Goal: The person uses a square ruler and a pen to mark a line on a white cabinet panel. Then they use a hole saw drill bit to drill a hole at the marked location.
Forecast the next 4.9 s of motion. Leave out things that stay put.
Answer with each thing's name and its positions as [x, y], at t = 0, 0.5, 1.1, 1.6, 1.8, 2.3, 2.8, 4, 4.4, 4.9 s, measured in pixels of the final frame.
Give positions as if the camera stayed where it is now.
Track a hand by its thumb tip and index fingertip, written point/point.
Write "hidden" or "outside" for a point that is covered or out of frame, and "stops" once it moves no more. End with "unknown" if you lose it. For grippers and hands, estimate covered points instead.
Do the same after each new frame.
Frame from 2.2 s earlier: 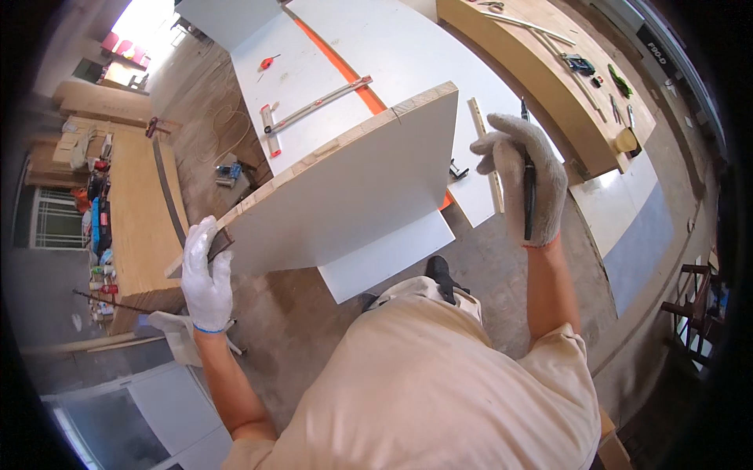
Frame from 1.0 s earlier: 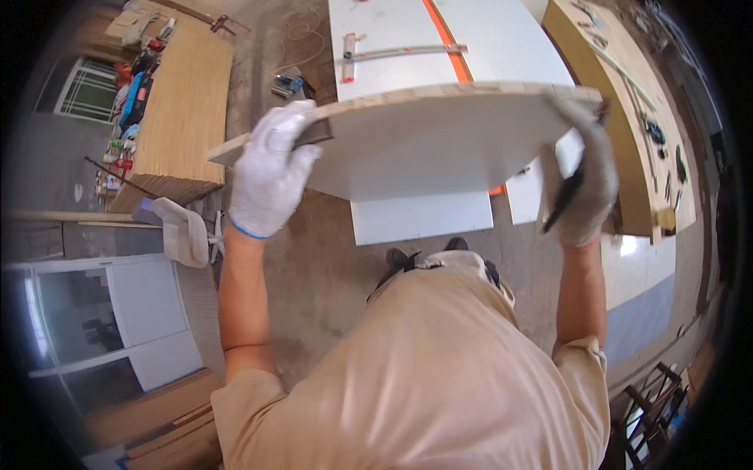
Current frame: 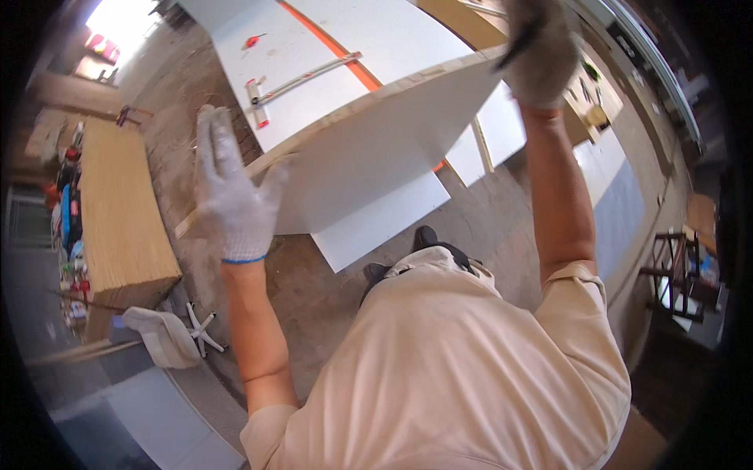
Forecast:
black pen: [519, 42] [550, 194] [504, 183] [497, 146] [495, 145] [510, 155] [506, 127] [487, 131] stops
metal square ruler: [478, 123] [552, 133] [512, 119] [506, 90] [509, 90] [516, 108] [506, 83] [500, 117] stops
black drill guide jig with clamp knob: [448, 133] [448, 133] [448, 133] [448, 133] [448, 133] [448, 133] [448, 133] [452, 128] [493, 44] [317, 0]
left hand: [288, 150]/[222, 110] [218, 149]/[216, 160] [113, 173]/[110, 176] [135, 144]/[150, 165] [157, 131]/[175, 151] [147, 140]/[163, 165] [167, 128]/[179, 156] [157, 165]/[176, 182] [223, 140]/[220, 156] [199, 61]/[231, 54]
right hand: [496, 4]/outside [547, 184]/[541, 179] [505, 180]/[503, 181] [498, 149]/[493, 143] [497, 149]/[492, 140] [512, 160]/[512, 152] [508, 132]/[502, 123] [449, 132]/[450, 142] [501, 66]/[489, 60] outside

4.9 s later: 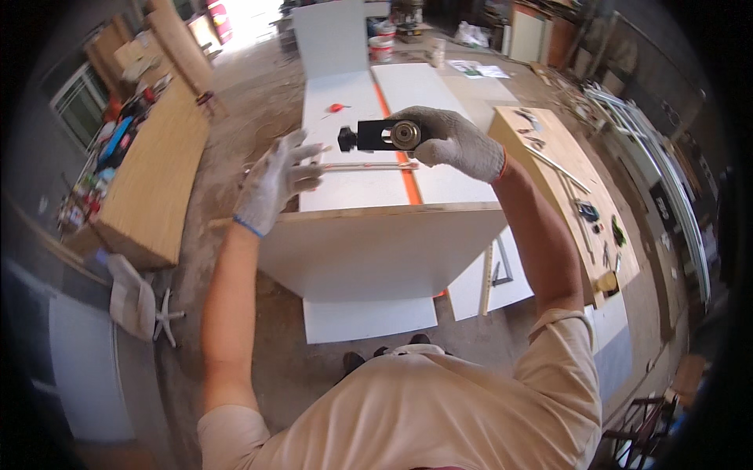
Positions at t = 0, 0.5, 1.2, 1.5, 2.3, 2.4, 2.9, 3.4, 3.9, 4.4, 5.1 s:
black drill guide jig with clamp knob: [379, 135] [297, 156] [303, 166] [306, 167] [306, 165] [306, 165] [279, 169] [266, 180] [287, 188] [292, 179] [299, 180]
left hand: [280, 136]/[306, 136] [290, 168]/[308, 175] [326, 189]/[302, 170] [329, 191]/[304, 170] [326, 190]/[305, 175] [326, 190]/[307, 176] [257, 176]/[290, 167] [230, 167]/[280, 172] [263, 167]/[300, 179] [270, 161]/[302, 171] [281, 166]/[300, 181]
right hand: [417, 152]/[394, 131] [313, 131]/[305, 128] [315, 139]/[304, 134] [314, 139]/[304, 132] [314, 140]/[305, 136] [314, 142]/[305, 137] [315, 142]/[309, 134] [304, 161]/[294, 153] [304, 182]/[293, 158] [315, 171]/[297, 153] [315, 171]/[296, 144]

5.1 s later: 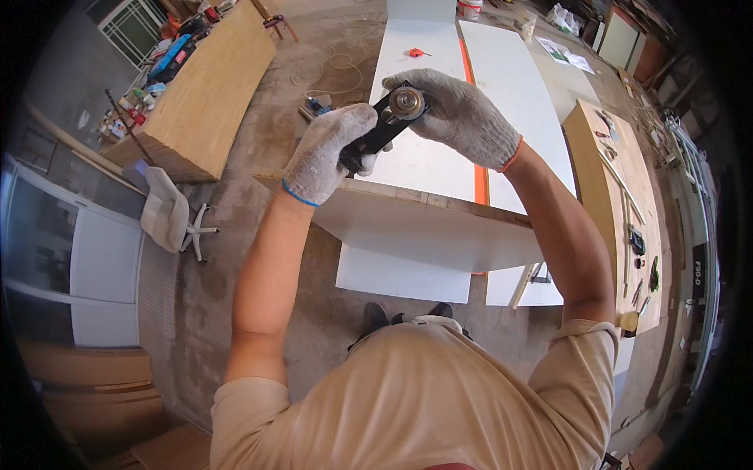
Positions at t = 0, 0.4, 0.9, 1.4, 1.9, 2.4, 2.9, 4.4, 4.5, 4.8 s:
black drill guide jig with clamp knob: [384, 127] [383, 126] [390, 119] [388, 112] [373, 103] [375, 95] [391, 99] [416, 110] [417, 107] [421, 113]
left hand: [369, 108]/[385, 128] [368, 118]/[390, 119] [372, 122]/[388, 110] [373, 122]/[388, 104] [368, 117]/[374, 92] [393, 133]/[380, 96] [404, 141]/[385, 107] [409, 151]/[404, 120] [407, 151]/[402, 119] [403, 159]/[401, 125]
right hand: [406, 121]/[388, 85] [405, 114]/[393, 74] [404, 107]/[401, 66] [402, 103]/[402, 65] [398, 120]/[396, 86] [394, 132]/[388, 94] [396, 126]/[401, 102] [434, 121]/[405, 69] [438, 117]/[419, 60] [439, 117]/[443, 64]

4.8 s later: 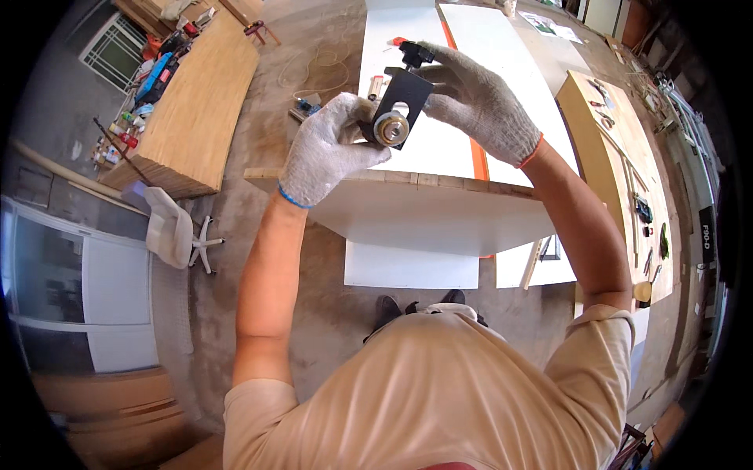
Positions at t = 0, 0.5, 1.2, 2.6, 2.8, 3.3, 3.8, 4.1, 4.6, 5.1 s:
black drill guide jig with clamp knob: [400, 103] [401, 105] [402, 104] [404, 146] [399, 150] [399, 160] [408, 155] [407, 155] [397, 141] [405, 98]
left hand: [388, 153]/[381, 119] [392, 154]/[385, 119] [396, 150]/[390, 118] [383, 145]/[385, 159] [379, 150]/[378, 162] [390, 156]/[378, 154] [423, 166]/[397, 115] [418, 212]/[408, 114] [392, 191]/[399, 96] [360, 99]/[388, 106]
right hand: [419, 106]/[418, 50] [418, 100]/[422, 53] [419, 97]/[423, 53] [414, 128]/[412, 100] [413, 136]/[413, 101] [411, 141]/[420, 123] [418, 141]/[417, 115] [418, 139]/[417, 110] [432, 102]/[416, 96] [447, 73]/[443, 78]

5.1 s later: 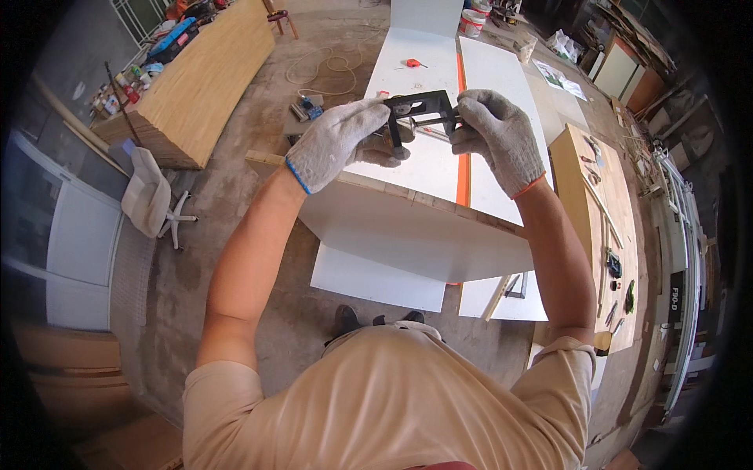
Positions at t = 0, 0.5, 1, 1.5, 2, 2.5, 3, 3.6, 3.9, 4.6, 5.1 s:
black drill guide jig with clamp knob: [420, 113] [412, 119] [412, 122] [412, 117] [429, 93] [436, 90] [438, 97] [435, 90] [442, 92] [441, 115] [439, 114]
left hand: [381, 103]/[401, 116] [376, 99]/[394, 113] [376, 99]/[392, 113] [378, 94]/[393, 108] [392, 53]/[420, 56] [411, 24]/[447, 71] [418, 30]/[453, 74] [401, 31]/[443, 66] [402, 38]/[444, 66] [416, 44]/[451, 83] [414, 43]/[449, 82]
right hand: [463, 99]/[456, 104] [455, 104]/[440, 109] [451, 106]/[439, 125] [434, 124]/[431, 142] [456, 107]/[421, 120] [445, 111]/[415, 124] [443, 117]/[415, 131] [455, 108]/[436, 133] [465, 106]/[450, 124] [443, 140]/[426, 140] [442, 139]/[422, 135]

